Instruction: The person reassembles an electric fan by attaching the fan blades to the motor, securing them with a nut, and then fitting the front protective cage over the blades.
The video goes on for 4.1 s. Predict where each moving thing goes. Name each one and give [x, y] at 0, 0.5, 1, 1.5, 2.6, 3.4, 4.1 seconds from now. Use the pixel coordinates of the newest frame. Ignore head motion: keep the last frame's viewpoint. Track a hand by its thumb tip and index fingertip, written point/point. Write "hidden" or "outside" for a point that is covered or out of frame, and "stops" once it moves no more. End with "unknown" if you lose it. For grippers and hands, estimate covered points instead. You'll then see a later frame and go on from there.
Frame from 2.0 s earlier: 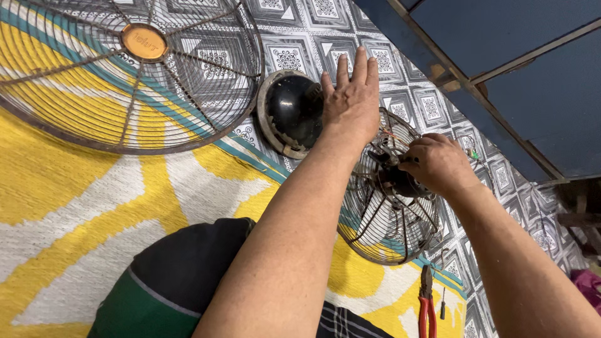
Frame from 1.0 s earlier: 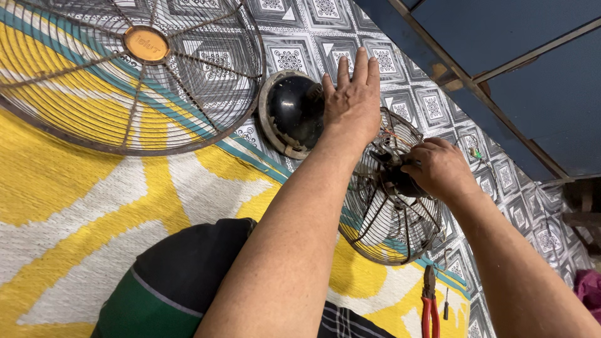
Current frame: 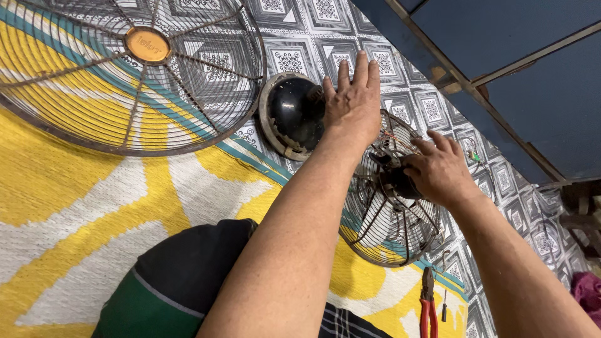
green-handled screwdriver: [404, 166] [401, 168] [401, 170] [421, 154] [417, 161] [406, 163] [409, 165]
left hand: [356, 113]/[371, 58] [354, 110]/[373, 59] [358, 109]/[375, 59] [357, 111]/[375, 59] [357, 106]/[376, 61] [388, 153]/[405, 132] [381, 150]/[410, 127]
right hand: [405, 172]/[405, 159] [407, 176]/[408, 165] [404, 178]/[408, 166] [408, 159]/[418, 150] [405, 168]/[413, 160] [408, 170]/[411, 159] [410, 172]/[413, 161]

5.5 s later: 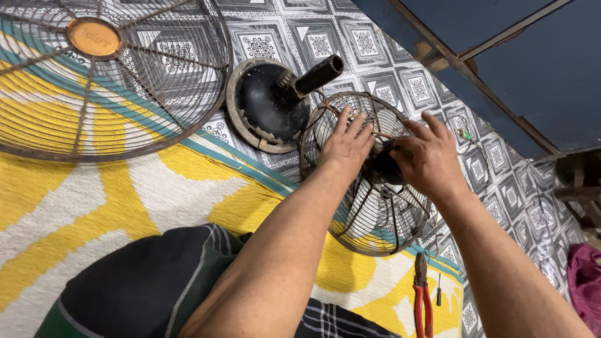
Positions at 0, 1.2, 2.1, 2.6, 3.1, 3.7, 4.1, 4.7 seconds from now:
green-handled screwdriver: [394, 147] [389, 136] [388, 132] [418, 128] [420, 128] [406, 130] [407, 125] [388, 135]
right hand: [396, 155]/[397, 146] [388, 140]/[397, 132] [385, 138]/[396, 129] [420, 111]/[426, 112] [423, 114]/[430, 112] [399, 124]/[408, 116] [396, 122]/[407, 112] [386, 139]/[390, 130]

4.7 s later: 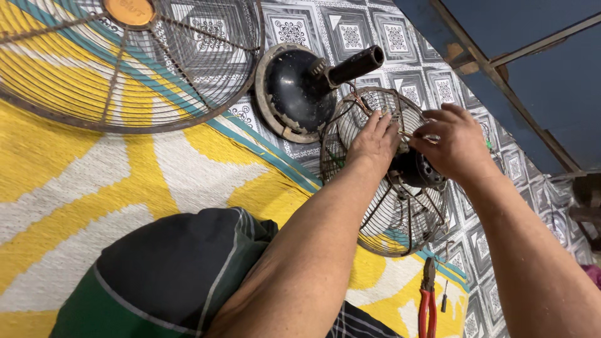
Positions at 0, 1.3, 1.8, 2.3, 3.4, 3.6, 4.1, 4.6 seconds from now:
fan head with black motor, rear cage and blades: [393, 173] [389, 174] [382, 180] stops
green-handled screwdriver: [415, 138] [464, 191] [443, 221] [443, 217] [434, 224] [432, 225] [434, 228] [434, 223]
left hand: [347, 167]/[398, 135] [358, 156]/[401, 135] [368, 148]/[399, 127] [402, 155]/[434, 111] [426, 196]/[462, 171] [432, 186]/[466, 167] [435, 193]/[457, 161] [438, 192]/[456, 164]
right hand: [412, 142]/[417, 133] [467, 195]/[473, 188] [442, 231]/[450, 221] [440, 224]/[449, 214] [429, 235]/[436, 226] stops

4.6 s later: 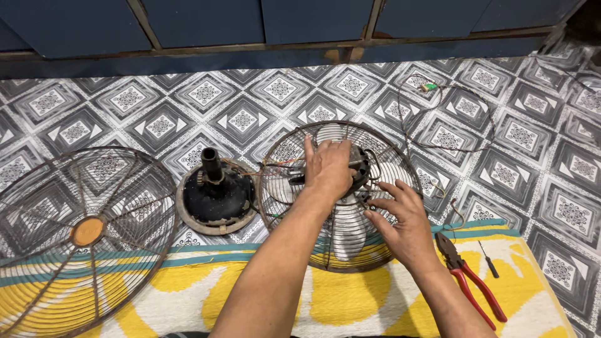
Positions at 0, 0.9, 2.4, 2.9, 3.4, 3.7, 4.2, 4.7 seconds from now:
green-handled screwdriver: [363, 204] [372, 200] [370, 204] [377, 198] [379, 198] [366, 206] [370, 204] [381, 196]
left hand: [354, 175]/[347, 144] [341, 154]/[352, 126] [349, 173]/[342, 143] [365, 241]/[376, 189] [344, 280]/[341, 215] [337, 282]/[341, 214] [333, 273]/[342, 216] [344, 270]/[348, 215]
right hand: [367, 216]/[370, 205] [373, 208]/[378, 199] [372, 212]/[377, 203] [377, 206]/[381, 197] [377, 206]/[383, 199] [364, 216]/[369, 207] [370, 215]/[373, 206] [380, 204]/[385, 193]

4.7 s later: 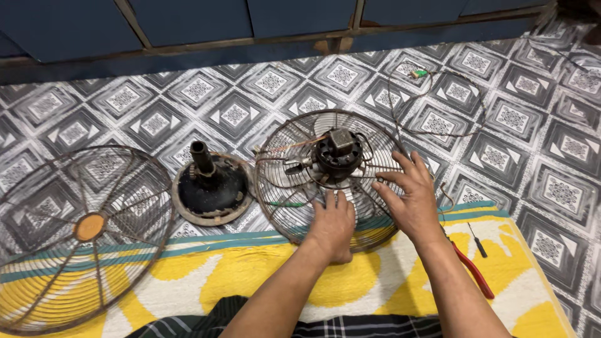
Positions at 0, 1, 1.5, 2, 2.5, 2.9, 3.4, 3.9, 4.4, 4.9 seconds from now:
fan head with black motor, rear cage and blades: [332, 177] [345, 154] [340, 110] [338, 92] [331, 98] [310, 86] [314, 89] [324, 85] stops
green-handled screwdriver: [375, 179] [455, 155] [438, 142] [387, 124] [376, 117] [369, 125] [387, 146] [383, 152] [380, 158] [380, 160]
left hand: [343, 253]/[345, 200] [361, 218]/[360, 186] [339, 135]/[358, 106] [336, 106]/[353, 81] [316, 68]/[332, 30] [334, 71]/[302, 7] [326, 87]/[308, 16] [323, 73]/[298, 10] [328, 73]/[301, 11] [333, 76]/[304, 8]
right hand: [374, 187]/[378, 176] [469, 154]/[473, 147] [433, 153]/[444, 144] [383, 131]/[389, 118] [371, 125]/[377, 111] [364, 133]/[374, 121] [381, 154]/[388, 141] [379, 160]/[385, 150] [377, 166]/[383, 156] [377, 168]/[383, 158]

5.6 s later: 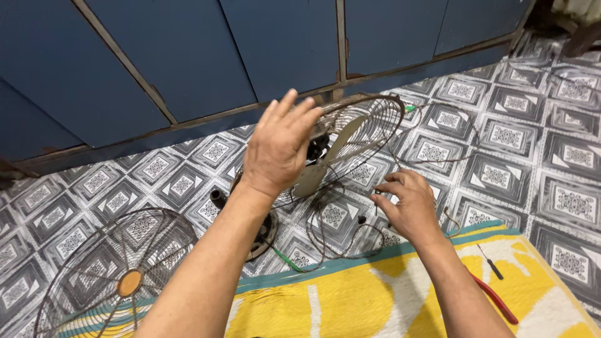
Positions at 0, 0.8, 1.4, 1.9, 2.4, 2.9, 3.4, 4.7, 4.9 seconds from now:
fan head with black motor, rear cage and blades: [319, 148] [299, 145] [290, 149] [291, 150] [294, 148] [301, 147] [310, 144] [306, 148] [302, 148]
green-handled screwdriver: [376, 192] [345, 180] [344, 175] [345, 185] [362, 172] [347, 175] [300, 194] [347, 186] hidden
left hand: [316, 125]/[321, 107] [314, 141]/[318, 103] [313, 146]/[315, 111] [321, 155]/[312, 106] [321, 155]/[312, 105] [319, 152]/[311, 105] [323, 159]/[310, 103] [323, 163]/[307, 101] [322, 160]/[306, 101]
right hand: [373, 198]/[378, 189] [346, 186]/[344, 173] [343, 183]/[343, 170] [343, 192]/[348, 179] [361, 176]/[367, 166] [352, 181]/[350, 168] [304, 206]/[305, 200] [349, 191]/[354, 182] [329, 211]/[330, 202]

